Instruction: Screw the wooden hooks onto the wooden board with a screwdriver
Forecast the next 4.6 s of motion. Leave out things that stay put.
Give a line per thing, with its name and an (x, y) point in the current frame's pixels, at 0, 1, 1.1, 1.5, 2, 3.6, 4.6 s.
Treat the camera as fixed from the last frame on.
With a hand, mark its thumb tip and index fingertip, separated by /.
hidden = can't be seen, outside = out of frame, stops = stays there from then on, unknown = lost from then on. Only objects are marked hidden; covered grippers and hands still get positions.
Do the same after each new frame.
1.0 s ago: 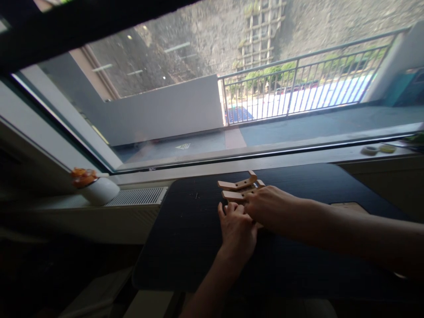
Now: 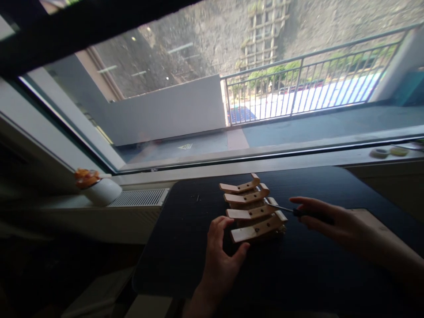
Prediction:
black-handled screwdriver: hidden (270, 240) (270, 240) (280, 245) (280, 214) (279, 221) hidden
left hand: (241, 240)/(232, 220) (255, 237)/(251, 223) (255, 236)/(252, 224) (245, 244)/(236, 223) (262, 235)/(261, 231) (259, 228)/(257, 228) (259, 227)/(260, 228)

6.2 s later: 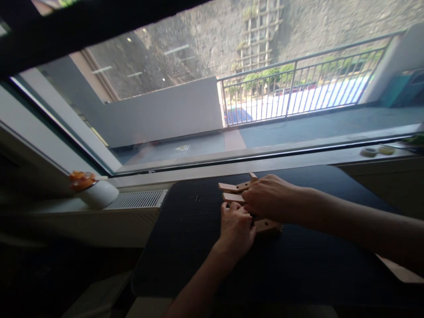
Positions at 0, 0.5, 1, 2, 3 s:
right hand: (255, 203)/(255, 208) (260, 211)/(259, 217) (260, 220)/(248, 222) (261, 218)/(258, 220) (259, 217)/(245, 216)

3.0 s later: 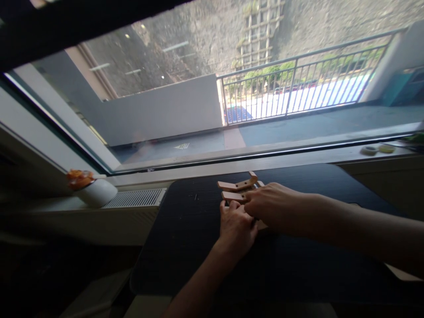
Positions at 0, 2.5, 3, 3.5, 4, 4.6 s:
left hand: (257, 225)/(257, 223) (251, 230)/(254, 219) (247, 231)/(251, 230) stops
right hand: (258, 216)/(244, 215) (260, 212)/(254, 215) (258, 211)/(252, 213) unknown

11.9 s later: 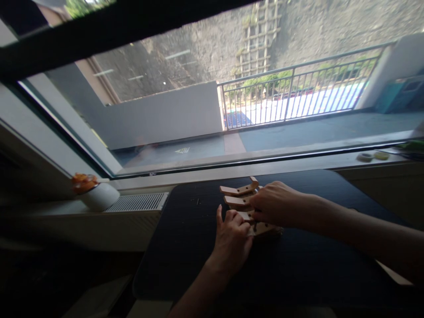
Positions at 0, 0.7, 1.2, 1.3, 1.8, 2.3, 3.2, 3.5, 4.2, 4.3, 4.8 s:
black-handled screwdriver: (256, 219) (256, 220) (257, 221) (257, 221) (265, 214) (278, 215) (270, 216) (270, 217) (267, 216) (267, 216) (261, 216)
left hand: (253, 235)/(253, 232) (253, 235)/(253, 232) (253, 235)/(253, 232) (253, 235)/(253, 233) (255, 236)/(253, 232) (258, 230)/(257, 230) (246, 241)/(238, 225) (248, 239)/(244, 225) (247, 238)/(250, 232) stops
right hand: (253, 211)/(249, 209) (259, 211)/(249, 209) (263, 219)/(257, 223) (264, 218)/(259, 222) (271, 212)/(273, 217) (279, 219)/(274, 213) (269, 217)/(268, 211) (267, 218)/(265, 213) (265, 217)/(263, 212) (264, 217)/(262, 212) (259, 220)/(255, 216)

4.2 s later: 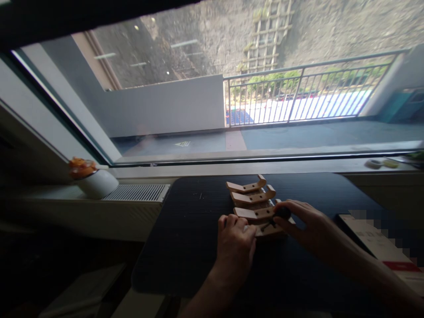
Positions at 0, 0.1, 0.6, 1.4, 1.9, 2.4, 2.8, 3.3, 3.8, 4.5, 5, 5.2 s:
black-handled screwdriver: (279, 216) (279, 217) (274, 216) (272, 213) (272, 214) (271, 214) (271, 213) (268, 213) (265, 213) (269, 219) (277, 226) (270, 216)
right hand: (277, 217)/(274, 212) (277, 218)/(274, 212) (272, 220)/(267, 216) (271, 209)/(260, 197) (270, 210)/(261, 202) (274, 209)/(258, 201) (271, 210)/(256, 203) (266, 207)/(257, 200) (264, 214)/(253, 208) (271, 220)/(263, 214) (279, 228)/(272, 221) (270, 217)/(261, 209)

